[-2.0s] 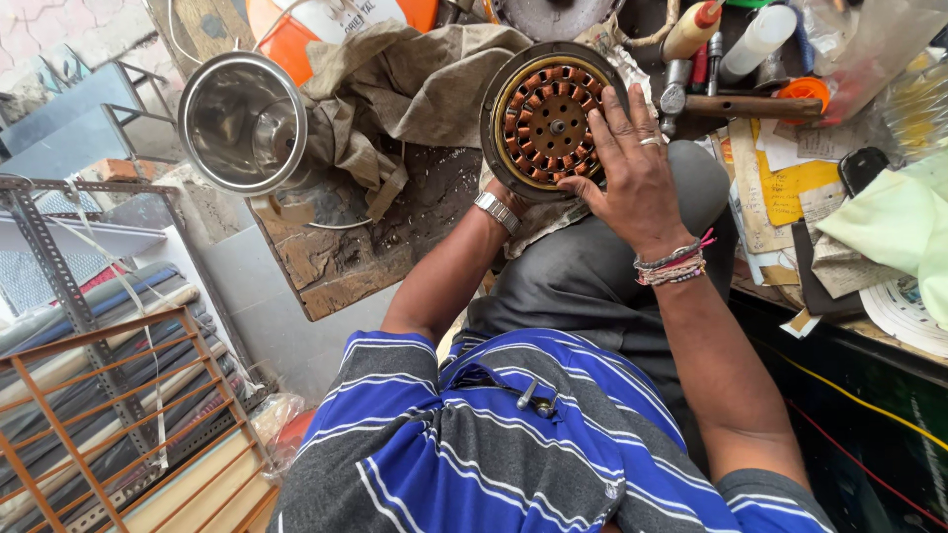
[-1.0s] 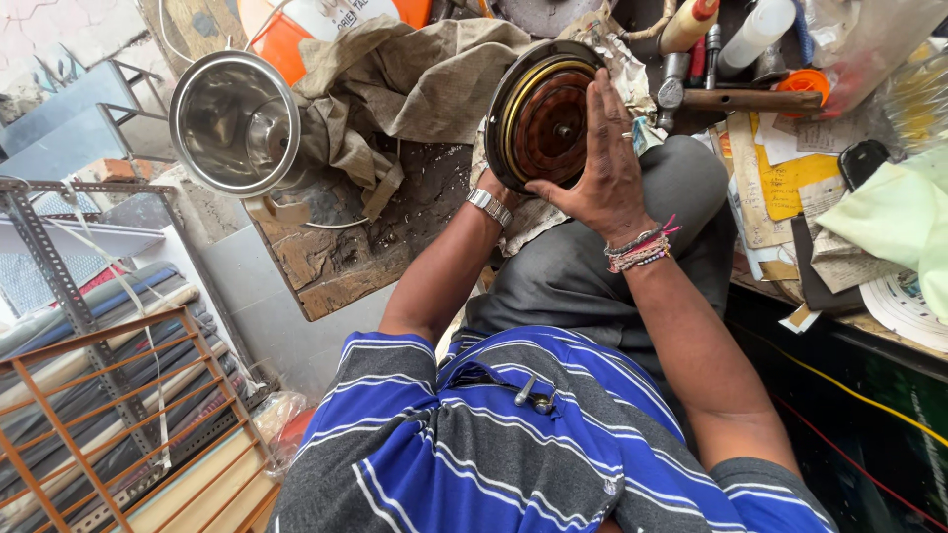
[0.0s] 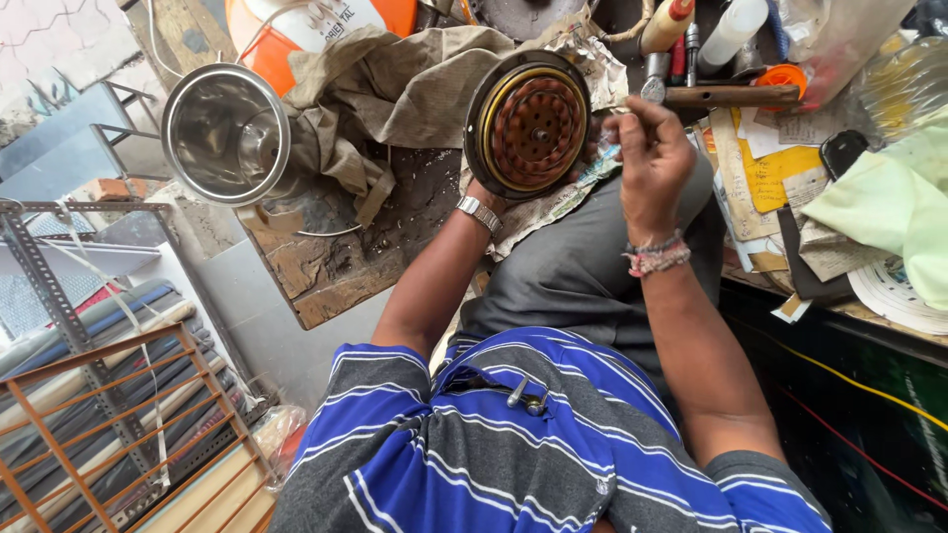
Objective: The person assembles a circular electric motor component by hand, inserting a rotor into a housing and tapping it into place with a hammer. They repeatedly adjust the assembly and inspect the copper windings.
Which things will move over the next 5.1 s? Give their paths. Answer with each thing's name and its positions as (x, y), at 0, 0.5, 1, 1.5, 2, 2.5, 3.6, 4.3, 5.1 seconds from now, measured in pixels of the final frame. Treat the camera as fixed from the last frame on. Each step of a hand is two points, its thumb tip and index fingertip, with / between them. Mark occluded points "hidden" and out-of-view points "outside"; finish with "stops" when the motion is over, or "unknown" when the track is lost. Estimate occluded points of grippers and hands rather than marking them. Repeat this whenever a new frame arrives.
round motor assembly with copper windings: (527, 123) (531, 121) (537, 135) (513, 131) (524, 137) (519, 138) (552, 123) (560, 127) (560, 127)
left hand: (519, 106)/(570, 106) (523, 107)/(570, 109) (527, 125)/(569, 115) (495, 122)/(542, 142) (449, 102)/(476, 118) (498, 133)/(488, 124) (555, 108)/(524, 64) (572, 119)/(541, 74) (571, 120)/(544, 74)
right hand: (627, 115)/(632, 97) (675, 477)/(680, 464) (590, 78)/(578, 45) (586, 111)/(586, 100) (600, 96)/(600, 84) (560, 125)/(568, 103) (574, 132)/(576, 111) stops

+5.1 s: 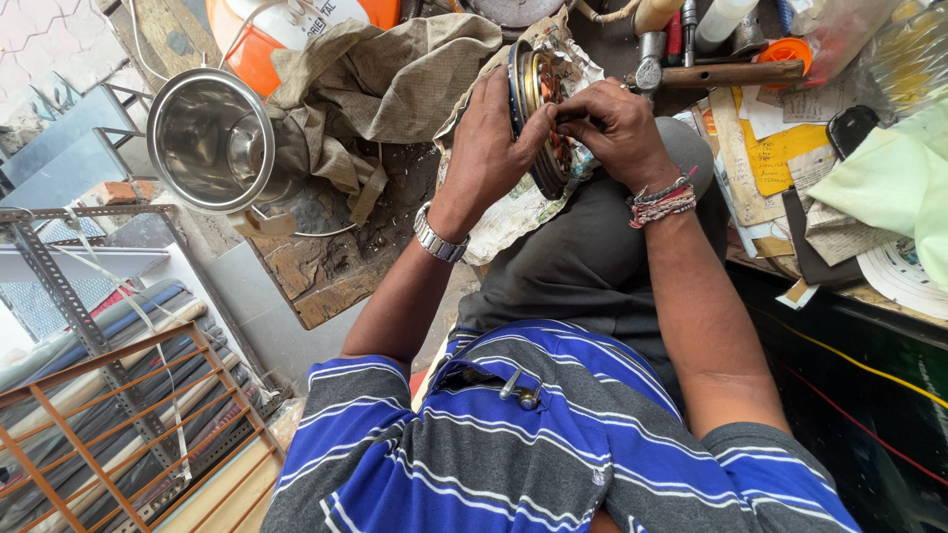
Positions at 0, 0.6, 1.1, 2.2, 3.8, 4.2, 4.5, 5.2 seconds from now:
round motor assembly with copper windings: (539, 120) (513, 130) (506, 141) stops
beige oil bottle with red nozzle: (656, 13) (656, 13) (656, 13) (656, 13) outside outside (634, 25) outside
left hand: (548, 113)/(518, 66) (497, 126)/(462, 82) (495, 5)/outside outside (652, 24)/outside outside (595, 52)/outside (521, 30)/outside
right hand: (560, 128)/(559, 109) (555, 130)/(558, 114) (587, 76)/(590, 67) (599, 66)/(601, 57) (649, 40)/(670, 27) (650, 39)/(687, 8) (659, 38)/(652, 11) outside

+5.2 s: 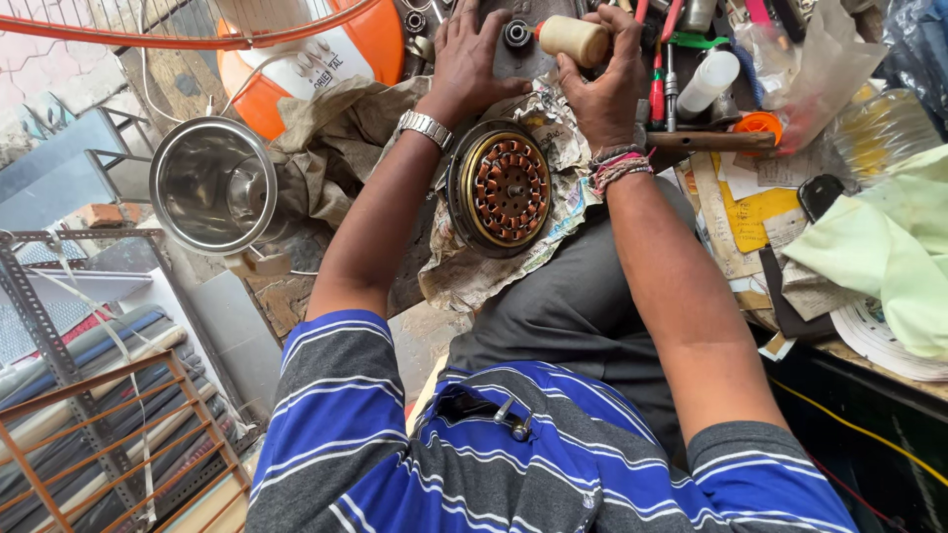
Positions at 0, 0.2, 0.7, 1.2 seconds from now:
beige oil bottle with red nozzle: (572, 38) (568, 39) (568, 46) (564, 59)
left hand: (526, 88)/(507, 10) (526, 91)/(509, 16) (528, 94)/(511, 30) (527, 90)/(511, 37)
right hand: (558, 55)/(602, 10) (555, 56)/(598, 12) (556, 64)/(594, 22) (557, 74)/(587, 37)

